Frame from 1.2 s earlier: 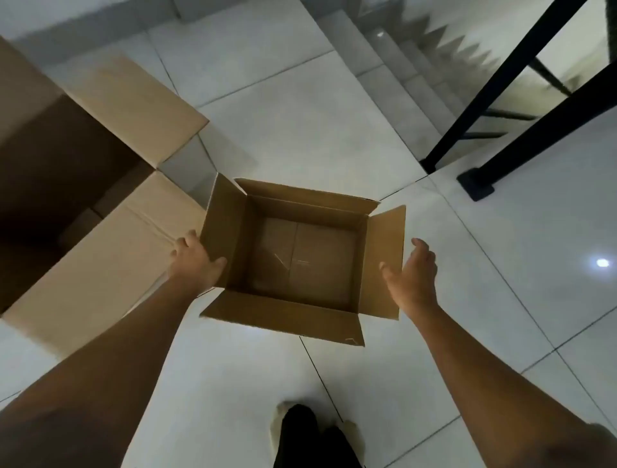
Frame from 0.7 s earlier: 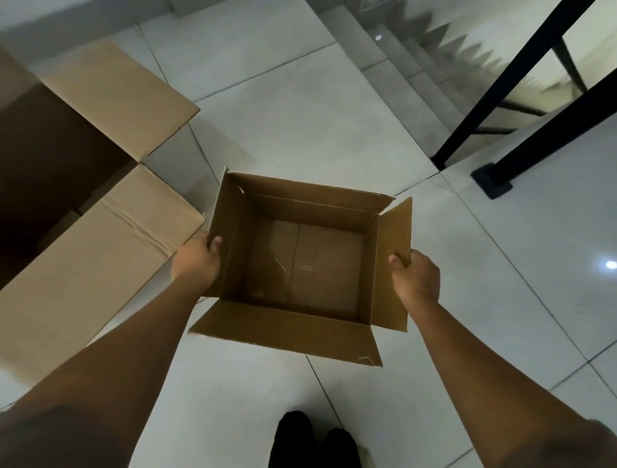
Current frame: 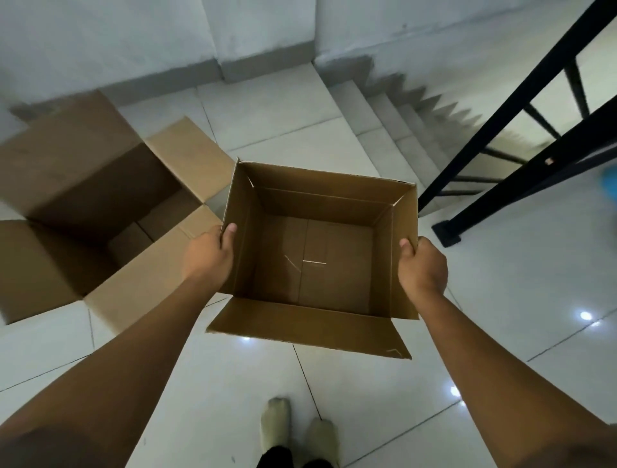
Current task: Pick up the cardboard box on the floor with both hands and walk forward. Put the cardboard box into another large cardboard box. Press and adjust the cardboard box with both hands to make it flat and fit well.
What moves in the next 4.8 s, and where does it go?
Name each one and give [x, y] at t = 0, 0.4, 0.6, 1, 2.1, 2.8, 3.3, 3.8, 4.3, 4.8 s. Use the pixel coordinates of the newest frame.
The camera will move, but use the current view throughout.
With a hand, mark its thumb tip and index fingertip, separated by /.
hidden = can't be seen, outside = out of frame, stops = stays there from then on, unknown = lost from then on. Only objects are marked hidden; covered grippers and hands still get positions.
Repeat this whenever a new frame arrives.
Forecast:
small open cardboard box: [316, 254] [222, 195] [144, 175] [54, 170] [119, 220] [110, 224] [103, 201] [94, 157] [85, 139] [57, 125]
large open cardboard box: [111, 217] [111, 217] [111, 217] [111, 217] [111, 217] [107, 219] [104, 198] [102, 162] [92, 147] [64, 135]
left hand: [230, 220]/[228, 237] [86, 173]/[102, 204] outside/[19, 197] outside [55, 257]/[55, 265] [107, 268]/[91, 268] [99, 244]/[87, 244] [78, 195]/[71, 198] [64, 175]/[48, 172] [24, 157]/outside
right hand: [407, 238]/[408, 247] [332, 149]/[337, 169] [245, 119]/[257, 138] [134, 109]/[152, 121] [170, 176]/[173, 175] [160, 221]/[176, 192] [150, 202]/[171, 178] [150, 159]/[165, 159] [147, 146]/[160, 140] [121, 132]/[134, 130]

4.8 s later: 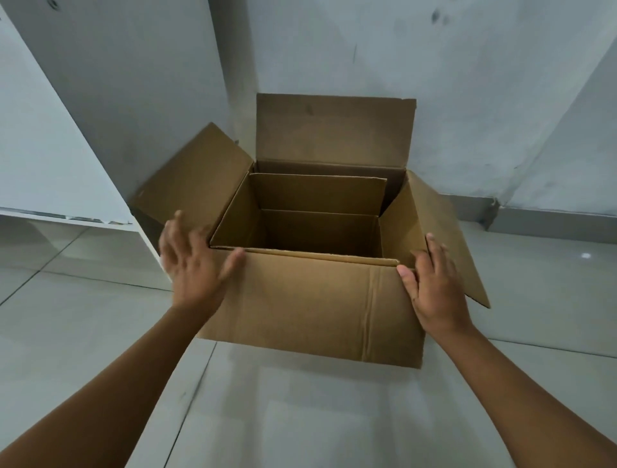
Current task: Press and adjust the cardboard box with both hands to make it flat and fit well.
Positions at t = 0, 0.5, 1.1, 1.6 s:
small open cardboard box: [316, 218] [292, 199] [279, 187] [280, 188]
large open cardboard box: [313, 236] [295, 220] [284, 206] [288, 207]
left hand: [241, 247]/[207, 225] [194, 222]/[179, 221] [232, 219]/[206, 196] [232, 217]/[210, 198]
right hand: [401, 267]/[412, 266] [362, 241]/[375, 240] [341, 222]/[356, 223] [343, 225]/[358, 218]

